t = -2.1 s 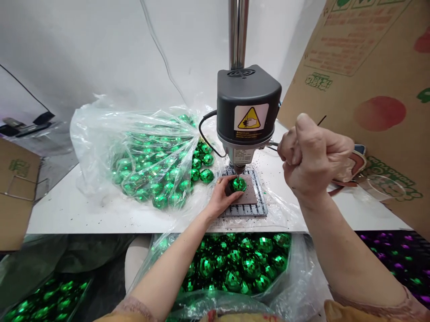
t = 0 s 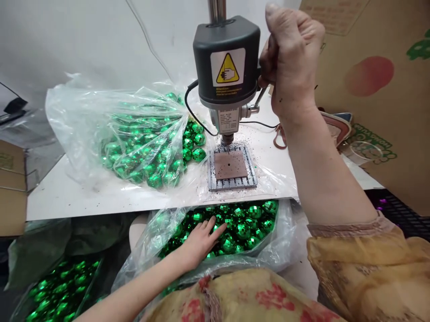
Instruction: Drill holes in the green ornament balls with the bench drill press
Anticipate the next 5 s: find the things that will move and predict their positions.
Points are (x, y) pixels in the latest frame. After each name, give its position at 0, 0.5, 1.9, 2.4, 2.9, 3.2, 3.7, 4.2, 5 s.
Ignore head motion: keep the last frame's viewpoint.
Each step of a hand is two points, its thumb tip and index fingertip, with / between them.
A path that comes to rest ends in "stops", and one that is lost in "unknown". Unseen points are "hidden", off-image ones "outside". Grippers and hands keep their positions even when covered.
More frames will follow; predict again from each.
drill press feed lever: (262, 88) (260, 79) (261, 79) (257, 88) (251, 107) (251, 112) (252, 116) (252, 99) (252, 95)
green faceted ornament ball: (199, 155) (197, 155) (224, 160) (228, 162) (229, 161) (230, 162) (230, 161) (227, 223) hidden
green faceted ornament ball: (187, 155) (187, 155) (187, 155) (187, 155) (187, 155) (187, 155) (187, 155) (187, 155) (213, 151)
left hand: (215, 237)/(225, 224) (194, 160)/(203, 154) (229, 163)/(223, 151) (233, 166)/(226, 152) (234, 167)/(227, 153) (234, 168)/(227, 153) (234, 167)/(227, 153) (234, 233)/(233, 216) (209, 145)/(210, 143)
right hand: outside/(272, 50) outside/(269, 54) outside/(272, 45) outside/(279, 70) (273, 91)/(276, 133) (268, 114)/(275, 143) (266, 127)/(269, 149) (270, 36)/(273, 83) (275, 21)/(272, 84)

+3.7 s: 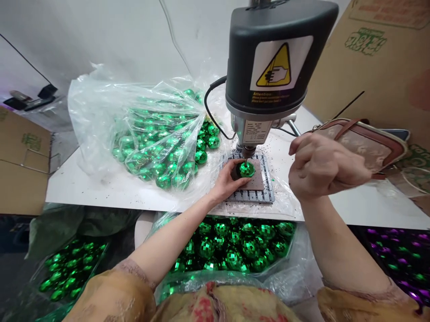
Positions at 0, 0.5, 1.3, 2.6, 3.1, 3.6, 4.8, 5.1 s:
drill press feed lever: (294, 131) (302, 110) (310, 108) (302, 121) (296, 125) (298, 120) (312, 102) (312, 103)
green faceted ornament ball: (246, 169) (234, 241) hidden hidden hidden hidden hidden hidden
green faceted ornament ball: (201, 157) (201, 157) (231, 160) (246, 168) (247, 169) (245, 169) hidden hidden
green faceted ornament ball: (213, 141) (213, 141) (213, 141) (213, 141) (213, 141) (213, 141) (215, 142) (216, 154)
left hand: (251, 179)/(244, 162) (244, 255)/(244, 235) (226, 152)/(227, 149) (250, 176)/(243, 161) (250, 176)/(244, 161) (250, 175)/(241, 161) (217, 141)/(215, 136) (211, 146)/(212, 145)
right hand: (318, 151)/(309, 174) (359, 20)/(341, 91) unknown

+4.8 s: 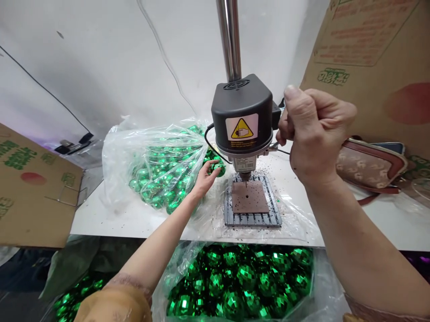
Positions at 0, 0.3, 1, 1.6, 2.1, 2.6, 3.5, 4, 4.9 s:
drill press feed lever: (277, 143) (276, 144) (280, 144) (279, 145) (277, 147) (273, 155) (274, 150) (273, 147) (276, 148)
green faceted ornament ball: (218, 168) (217, 182) (247, 190) (250, 193) (249, 192) (247, 192) (246, 191) hidden hidden
left hand: (221, 167)/(219, 162) (215, 173)/(217, 171) (247, 197)/(243, 180) (256, 199)/(248, 183) (256, 198)/(247, 183) (256, 199)/(247, 183) (255, 198)/(245, 184) (232, 318)/(226, 285) (236, 187)/(234, 179)
right hand: (288, 89)/(291, 131) (285, 86)/(291, 130) (289, 82)/(296, 128) (292, 85)/(302, 128) (290, 86)/(301, 124) (296, 134)/(310, 175) (298, 112)/(307, 151) (294, 97)/(297, 132) (292, 93)/(298, 134)

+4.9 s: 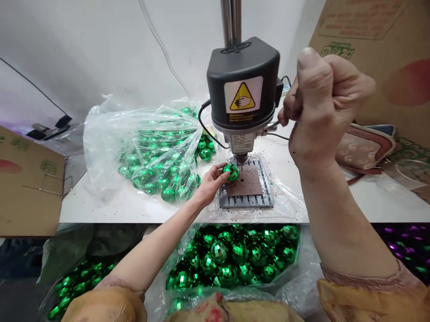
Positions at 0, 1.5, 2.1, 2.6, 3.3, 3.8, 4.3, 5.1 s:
drill press feed lever: (277, 123) (273, 133) (274, 134) (276, 123) (280, 117) (281, 113) (287, 115) (287, 117)
green faceted ornament ball: (230, 173) (243, 176) (243, 176) (241, 177) hidden hidden hidden hidden
green faceted ornament ball: hidden hidden hidden hidden hidden (205, 148) (231, 176) (243, 175)
left hand: (230, 172)/(228, 164) (249, 184)/(241, 169) (249, 184)/(241, 168) (246, 183)/(237, 169) (235, 228)/(245, 226) (213, 156)/(211, 147) (233, 174)/(228, 167) (249, 182)/(240, 169)
right hand: (305, 48)/(302, 107) (304, 118)/(309, 156) (292, 143)/(306, 168) (293, 55)/(297, 101) (283, 44)/(291, 93) (281, 40)/(291, 92) (295, 15)/(295, 89) (298, 24)/(300, 97)

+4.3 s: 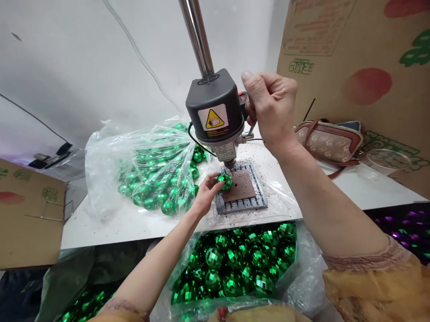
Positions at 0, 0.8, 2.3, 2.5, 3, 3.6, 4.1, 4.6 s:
drill press feed lever: (251, 127) (250, 129) (247, 139) (251, 135) stops
green faceted ornament ball: (224, 182) (236, 180) (235, 180) (233, 201) hidden hidden hidden hidden
green faceted ornament ball: hidden hidden hidden hidden hidden (207, 172) (221, 179) (231, 177)
left hand: (225, 179)/(221, 174) (241, 185)/(233, 174) (240, 184)/(231, 175) (240, 206)/(232, 194) (211, 216)/(218, 213) (201, 166)/(206, 163) (221, 175)/(215, 172) (233, 179)/(226, 170)
right hand: (236, 64)/(254, 106) (238, 70)/(258, 112) (258, 112)/(271, 143) (249, 76)/(262, 108) (250, 80)/(261, 115) (244, 89)/(259, 116) (243, 89)/(260, 117) (251, 78)/(262, 115)

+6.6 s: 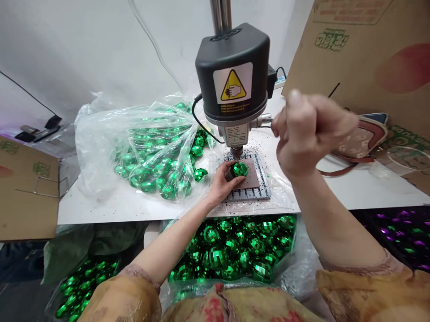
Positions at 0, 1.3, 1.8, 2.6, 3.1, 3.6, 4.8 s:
drill press feed lever: hidden (277, 115) (279, 114) (270, 119) (268, 124) (267, 120) (271, 112)
green faceted ornament ball: (200, 174) (213, 163) (234, 166) (239, 169) (239, 169) (239, 168) hidden
left hand: (244, 175)/(236, 162) (206, 156)/(211, 152) (234, 166)/(228, 159) (245, 176)/(236, 163) (245, 176)/(236, 162) (244, 176)/(236, 163) (200, 153)/(204, 147)

